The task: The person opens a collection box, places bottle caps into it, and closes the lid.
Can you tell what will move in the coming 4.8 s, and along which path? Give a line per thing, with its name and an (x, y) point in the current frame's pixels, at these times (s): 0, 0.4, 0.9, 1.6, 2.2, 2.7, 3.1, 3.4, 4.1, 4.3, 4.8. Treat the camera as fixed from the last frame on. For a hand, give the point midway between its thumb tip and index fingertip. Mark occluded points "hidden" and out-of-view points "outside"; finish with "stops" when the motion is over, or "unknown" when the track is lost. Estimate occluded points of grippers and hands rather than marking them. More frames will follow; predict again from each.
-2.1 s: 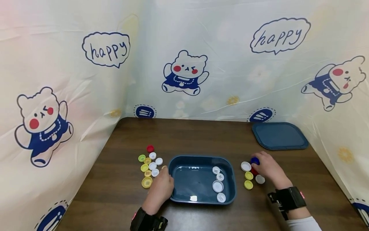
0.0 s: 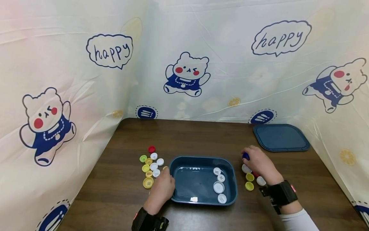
blue bottle cap: (246, 156) (234, 159) (217, 166) (207, 168) (207, 174) stops
right hand: (237, 157) (226, 159) (209, 167) (200, 171) (199, 166) (219, 159) (246, 160) (258, 164) (259, 170) stops

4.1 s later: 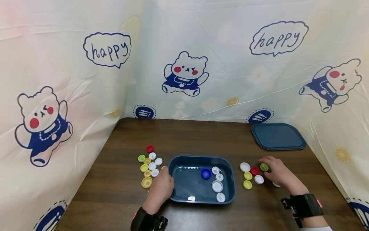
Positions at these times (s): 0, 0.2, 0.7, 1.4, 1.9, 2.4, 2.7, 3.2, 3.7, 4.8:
green bottle cap: (264, 167) (264, 167) (263, 168) (253, 161) (226, 165) (209, 175) (208, 179) (203, 181) stops
right hand: (257, 169) (255, 170) (256, 171) (244, 163) (219, 168) (202, 179) (201, 184) (205, 176) (230, 158) (236, 168)

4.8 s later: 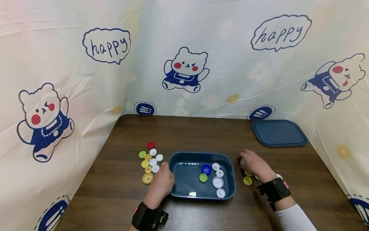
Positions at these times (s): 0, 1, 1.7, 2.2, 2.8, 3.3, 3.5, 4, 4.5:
large white bottle cap: (243, 162) (228, 160) (213, 176) (209, 182) (208, 186) stops
right hand: (236, 164) (220, 163) (205, 180) (201, 187) (206, 177) (229, 164) (238, 164) (242, 168) (249, 171)

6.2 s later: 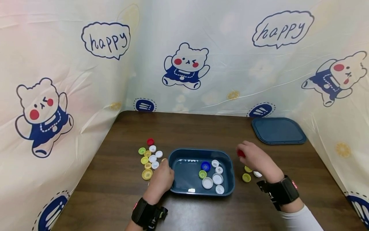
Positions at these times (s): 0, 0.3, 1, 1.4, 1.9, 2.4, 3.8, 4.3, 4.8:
red bottle cap: (240, 153) (220, 154) (196, 162) (196, 162) (195, 167) stops
yellow bottle cap: (248, 169) (248, 169) (248, 169) (248, 169) (248, 169) (248, 169) (249, 167) (242, 159) (207, 162)
right hand: (233, 156) (213, 156) (189, 165) (190, 165) (210, 148) (245, 159) (241, 169) (234, 161) (200, 166)

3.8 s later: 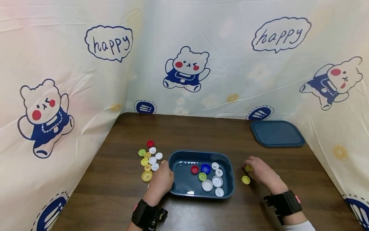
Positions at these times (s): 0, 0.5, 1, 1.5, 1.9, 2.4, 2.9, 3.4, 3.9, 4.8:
yellow bottle cap: (248, 169) (242, 160) (208, 163) (196, 175) (178, 177) stops
small white bottle cap: (258, 175) (258, 175) (258, 175) (258, 175) (258, 175) (258, 175) (258, 175) (258, 174) (258, 173) (207, 163)
right hand: (241, 171) (234, 163) (200, 167) (190, 180) (188, 167) (229, 147) (248, 168) (249, 175) (249, 175) (199, 169)

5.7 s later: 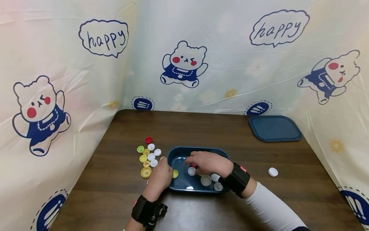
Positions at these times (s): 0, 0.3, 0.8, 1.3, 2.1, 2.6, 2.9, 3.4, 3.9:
yellow bottle cap: (244, 174) (244, 174) (244, 174) (244, 174) (244, 174) (243, 165) (231, 158) (207, 162) (195, 173)
right hand: (185, 170) (191, 163) (217, 156) (235, 169) (236, 177) (234, 166) (223, 161) (198, 167) (188, 177)

